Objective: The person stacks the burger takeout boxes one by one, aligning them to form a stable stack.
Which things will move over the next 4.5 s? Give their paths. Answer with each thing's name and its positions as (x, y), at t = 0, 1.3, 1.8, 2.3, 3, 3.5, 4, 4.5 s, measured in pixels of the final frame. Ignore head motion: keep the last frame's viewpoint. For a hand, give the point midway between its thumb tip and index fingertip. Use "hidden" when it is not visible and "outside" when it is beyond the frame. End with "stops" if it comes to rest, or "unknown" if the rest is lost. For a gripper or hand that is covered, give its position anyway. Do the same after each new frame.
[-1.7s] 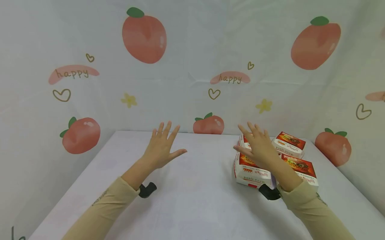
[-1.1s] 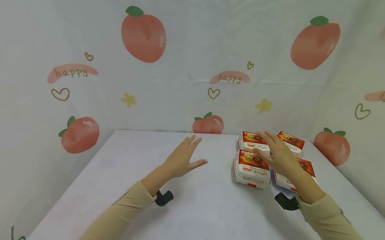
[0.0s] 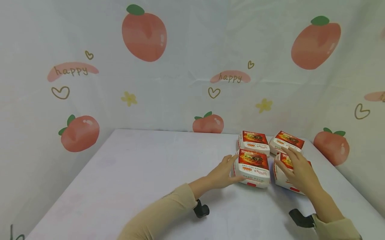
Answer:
red and white burger box: (253, 169) (253, 169) (252, 169) (242, 164) (216, 164) (209, 167) (208, 166) (206, 165)
left hand: (241, 167) (246, 171) (245, 169) (234, 165) (206, 167) (196, 169) (194, 170) (193, 170)
right hand: (278, 155) (299, 163) (301, 165) (300, 166) (300, 166) (301, 166) (299, 167) (297, 170)

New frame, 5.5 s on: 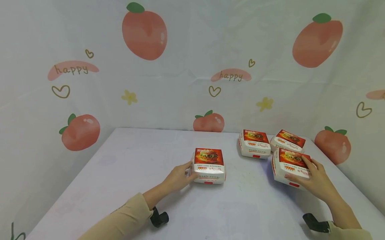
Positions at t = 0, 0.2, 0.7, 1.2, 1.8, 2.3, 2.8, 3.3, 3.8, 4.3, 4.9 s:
red and white burger box: (209, 166) (209, 166) (209, 166) (209, 166) (209, 167) (209, 167) (209, 167) (210, 170) (210, 175) stops
red and white burger box: (292, 167) (292, 166) (284, 156) (269, 149) (255, 146) (242, 145) (229, 147) (219, 150) (213, 152) stops
right hand: (297, 165) (297, 164) (289, 156) (273, 149) (258, 146) (245, 145) (231, 147) (220, 150) (213, 152) (210, 153) (209, 153)

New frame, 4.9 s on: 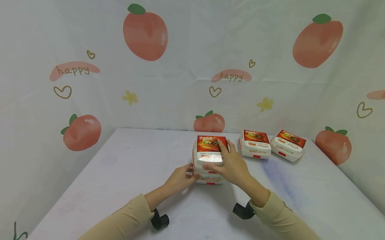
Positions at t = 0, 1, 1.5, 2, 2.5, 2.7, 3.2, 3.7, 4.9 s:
left hand: (197, 172) (196, 171) (194, 163) stops
right hand: (210, 153) (210, 153) (212, 151) (226, 147) (244, 146) (255, 144) (282, 147) (292, 148) (292, 150)

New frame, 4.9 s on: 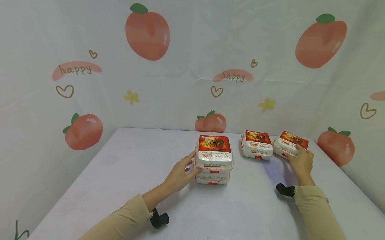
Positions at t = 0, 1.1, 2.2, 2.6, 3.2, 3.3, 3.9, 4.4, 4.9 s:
red and white burger box: (214, 154) (214, 154) (214, 154) (214, 154) (214, 154) (214, 154) (214, 155) (214, 159) (214, 163)
red and white burger box: (291, 145) (291, 134) (270, 125) (263, 122) (248, 123) (246, 124) (232, 130) (221, 135) (217, 137)
right hand: (294, 151) (296, 140) (277, 131) (269, 129) (254, 132) (252, 133) (238, 139) (228, 144) (224, 146)

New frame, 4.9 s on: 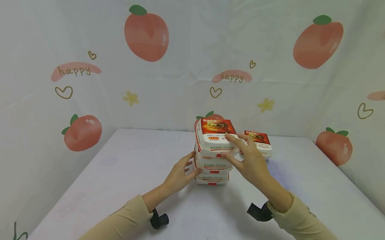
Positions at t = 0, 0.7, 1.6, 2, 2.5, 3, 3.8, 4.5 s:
right hand: (223, 147) (220, 148) (220, 147) (221, 147) (222, 146) (233, 141) (265, 134) (263, 149)

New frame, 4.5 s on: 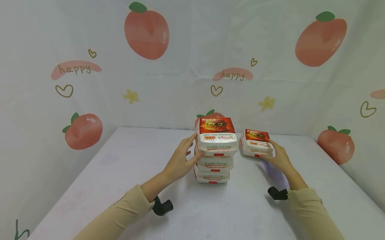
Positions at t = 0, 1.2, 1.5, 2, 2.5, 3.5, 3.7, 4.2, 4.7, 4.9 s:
red and white burger box: (257, 143) (257, 142) (258, 140) (258, 136) (259, 131) (261, 119) (262, 115) (262, 109) (260, 105) (257, 104)
right hand: (264, 148) (265, 149) (266, 146) (266, 143) (267, 138) (271, 126) (272, 122) (273, 118) (271, 114) (269, 113)

